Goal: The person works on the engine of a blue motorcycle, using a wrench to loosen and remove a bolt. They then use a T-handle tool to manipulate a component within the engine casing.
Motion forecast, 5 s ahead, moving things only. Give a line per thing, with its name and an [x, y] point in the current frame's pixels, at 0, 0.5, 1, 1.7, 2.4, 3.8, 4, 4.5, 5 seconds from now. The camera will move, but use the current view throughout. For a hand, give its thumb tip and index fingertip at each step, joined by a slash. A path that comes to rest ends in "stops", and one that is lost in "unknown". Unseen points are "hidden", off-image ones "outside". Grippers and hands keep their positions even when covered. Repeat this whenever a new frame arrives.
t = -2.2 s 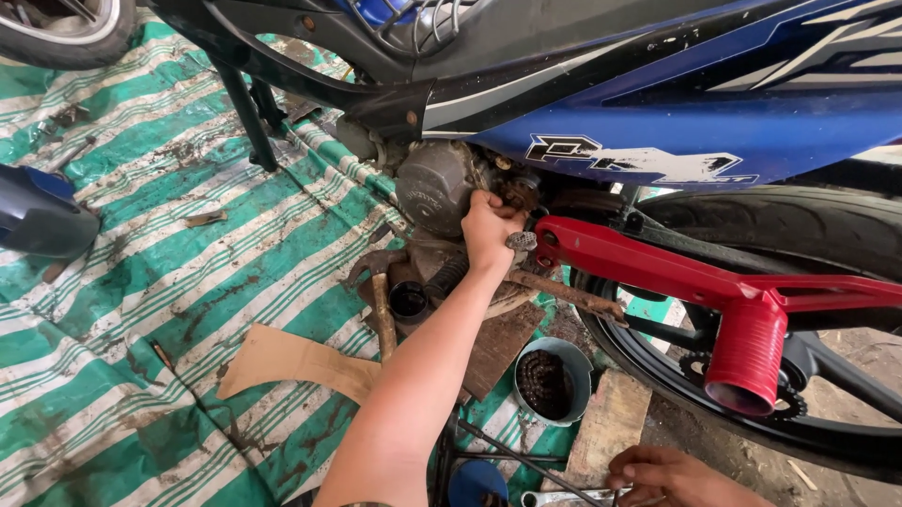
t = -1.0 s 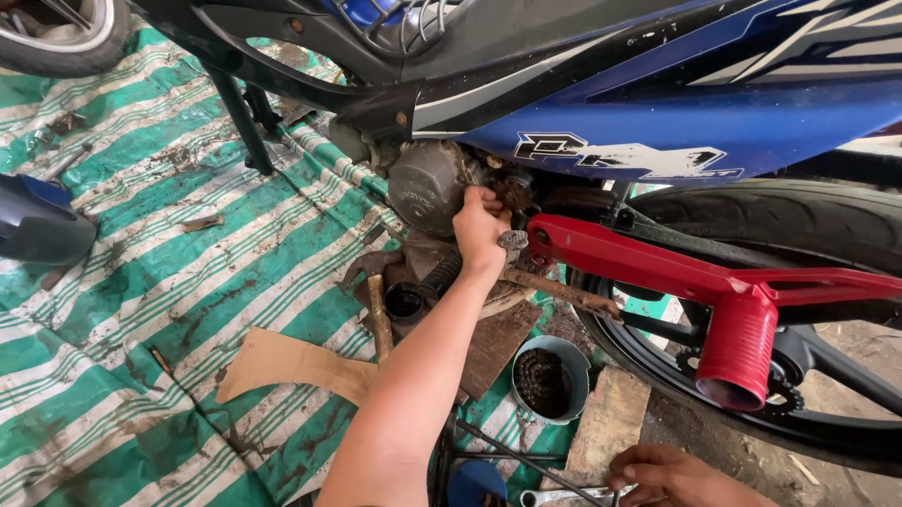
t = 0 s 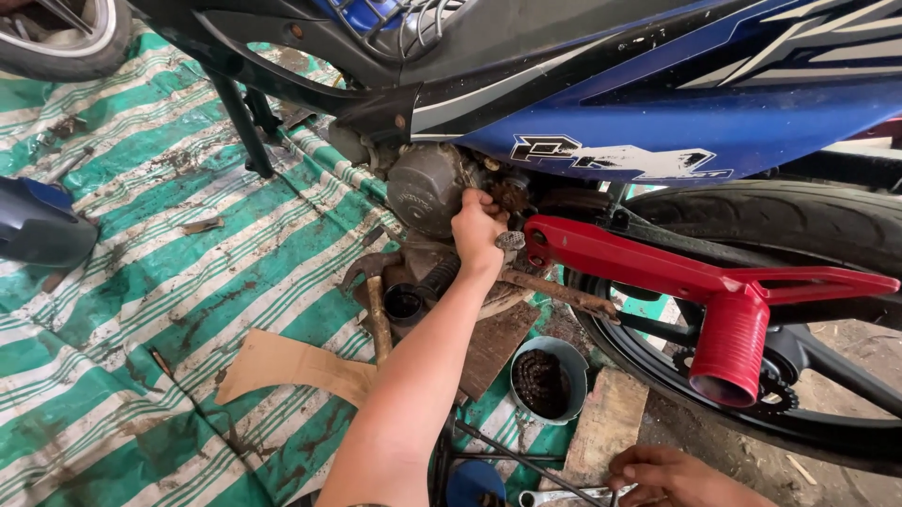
left hand: [480, 199]/[493, 199] [497, 222]/[493, 199] [502, 219]/[486, 195] [499, 222]/[490, 193] [495, 222]/[489, 194] [530, 373]/[524, 375] [514, 355]/[508, 340] [466, 211]/[475, 226] [490, 221]/[479, 217]
right hand: [628, 467]/[610, 472] [630, 470]/[611, 474] [630, 472]/[612, 478] [629, 474]/[614, 486] [624, 474]/[610, 482] [526, 361]/[504, 367] [542, 376]/[526, 375] [600, 429]/[584, 435] [548, 484]/[544, 489]

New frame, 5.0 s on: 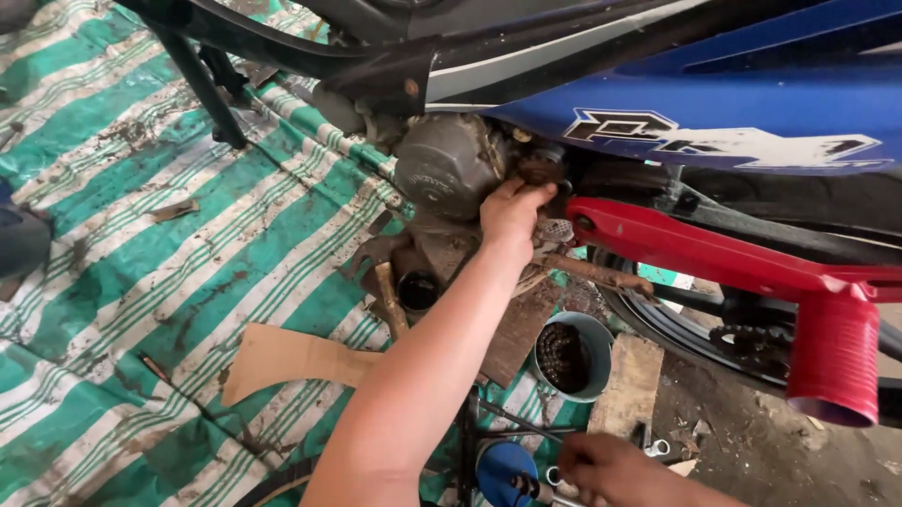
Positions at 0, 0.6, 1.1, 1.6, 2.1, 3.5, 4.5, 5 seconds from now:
left hand: [549, 189]/[534, 181] [550, 170]/[560, 197] [568, 165]/[574, 195] [556, 170]/[567, 192] [552, 171]/[566, 194] [558, 165]/[561, 202] [560, 150]/[578, 196] [557, 159]/[575, 205]
right hand: [575, 477]/[569, 480] [559, 335]/[552, 336] [553, 352]/[549, 353] [561, 353]/[553, 354] [561, 351]/[553, 352] [581, 356]/[574, 356] [576, 396]/[555, 387] [574, 393]/[556, 387]

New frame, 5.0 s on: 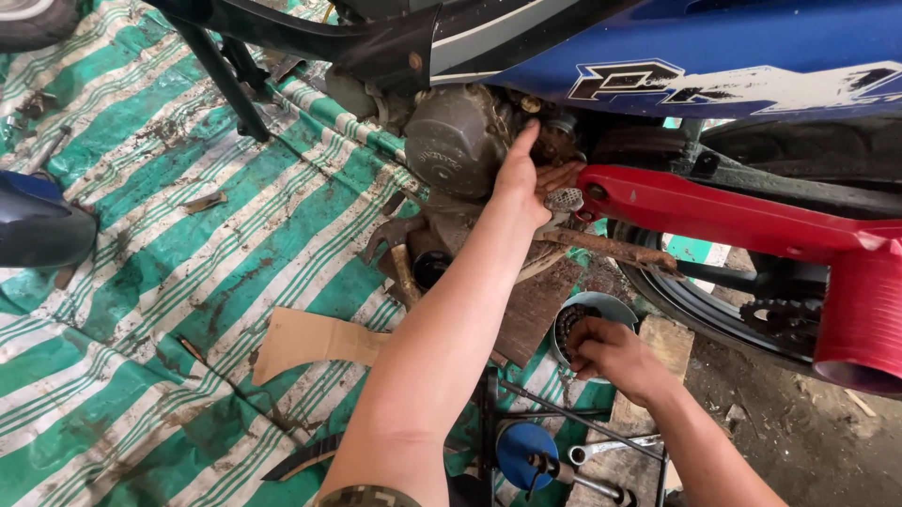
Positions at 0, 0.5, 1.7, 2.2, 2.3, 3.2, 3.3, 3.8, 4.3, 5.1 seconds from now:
small dark bolt: hidden hidden hidden [539, 266] [537, 262] [533, 239] [530, 239] [527, 241] [507, 171] [527, 131]
left hand: [528, 115]/[555, 162] [529, 117]/[558, 158] [540, 164]/[549, 172] [536, 271]/[556, 274] [525, 256]/[543, 253] [526, 242]/[528, 230] [524, 243]/[526, 228] [525, 243]/[522, 231] [501, 176]/[503, 163] [522, 134]/[518, 128]
right hand: [587, 349]/[568, 347] [590, 349]/[572, 347] [587, 347]/[558, 340] [544, 268]/[543, 240] [540, 268]/[533, 236] [543, 239]/[545, 231] [540, 239]/[542, 229] [536, 241]/[543, 228] [546, 247]/[545, 246] [594, 272]/[590, 273]

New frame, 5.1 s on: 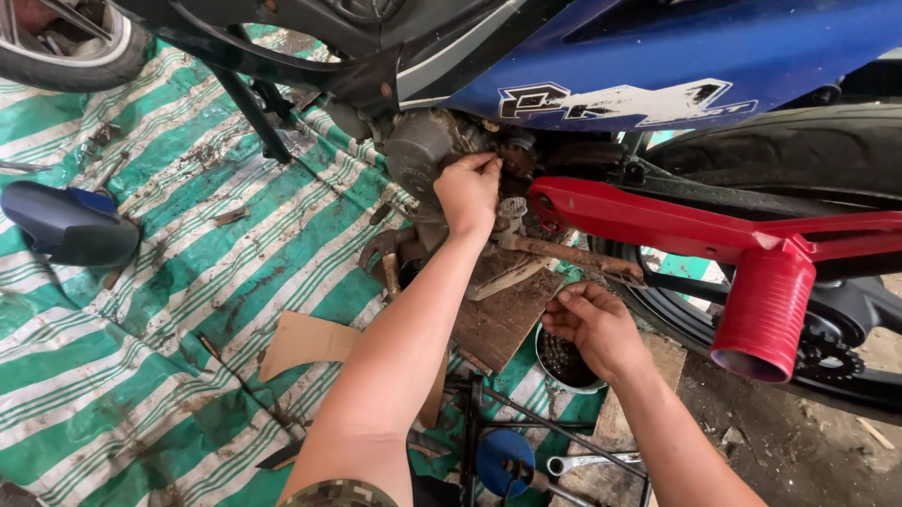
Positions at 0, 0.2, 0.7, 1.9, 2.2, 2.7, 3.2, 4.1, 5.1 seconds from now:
left hand: [495, 163]/[494, 158] [492, 166]/[492, 161] [498, 165]/[497, 157] [503, 162]/[498, 154] [500, 159]/[488, 147] [497, 160]/[488, 152] [497, 156]/[491, 149] [491, 172]/[480, 167] [451, 189]/[453, 192]
right hand: [565, 293]/[563, 294] [563, 293]/[561, 294] [561, 298]/[559, 298] [562, 306]/[559, 308] [562, 307]/[561, 309] [565, 308]/[562, 309] [568, 308]/[564, 309] [558, 354]/[551, 354] [582, 451]/[581, 444]

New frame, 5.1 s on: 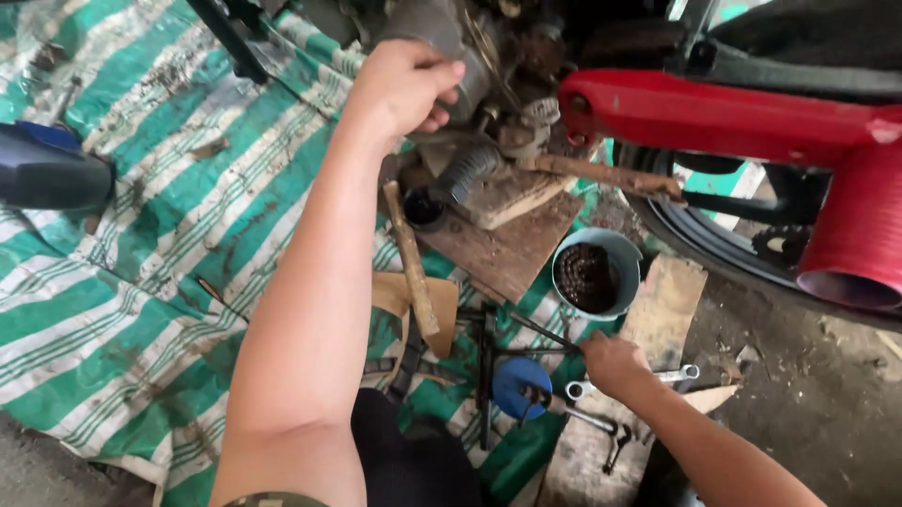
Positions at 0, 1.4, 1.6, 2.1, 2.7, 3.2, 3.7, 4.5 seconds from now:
black T-handle socket wrench: [575, 348] [439, 197] [437, 187] [442, 181] [443, 178] [449, 173] [458, 171] [461, 174]
left hand: [454, 70]/[457, 76] [430, 240]/[434, 244] [426, 240]/[430, 246] [427, 233]/[431, 238] [428, 228]/[428, 228] [427, 251]/[415, 248] [432, 243]/[417, 236] [435, 238]/[435, 230]
right hand: [590, 357]/[589, 351] [446, 159]/[446, 177] [443, 158]/[444, 179] [448, 154]/[445, 177] [451, 155]/[454, 160] [459, 154]/[452, 150] [463, 144]/[461, 136] [460, 148]/[469, 136]

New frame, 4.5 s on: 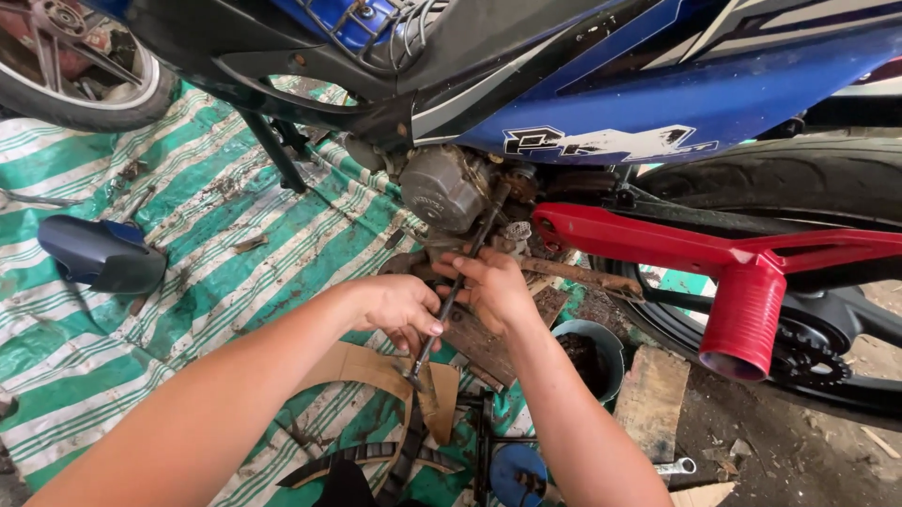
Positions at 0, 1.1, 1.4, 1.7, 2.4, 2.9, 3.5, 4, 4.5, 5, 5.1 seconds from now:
left hand: [438, 334]/[439, 327] [432, 330]/[428, 320] [433, 330]/[436, 324] [436, 330]/[429, 321] [446, 329]/[450, 333] [444, 337]/[439, 322] [451, 330]/[436, 323] [446, 335]/[437, 327] [458, 335]/[445, 332] [468, 339]/[460, 339] [463, 342]/[459, 340]
right hand: [461, 259]/[470, 249] [459, 257]/[465, 249] [460, 258]/[468, 249] [460, 256]/[464, 247] [462, 257]/[462, 250] [464, 256]/[462, 252] [466, 252]/[466, 252] [470, 250]/[468, 251] [473, 252]/[462, 251] stops

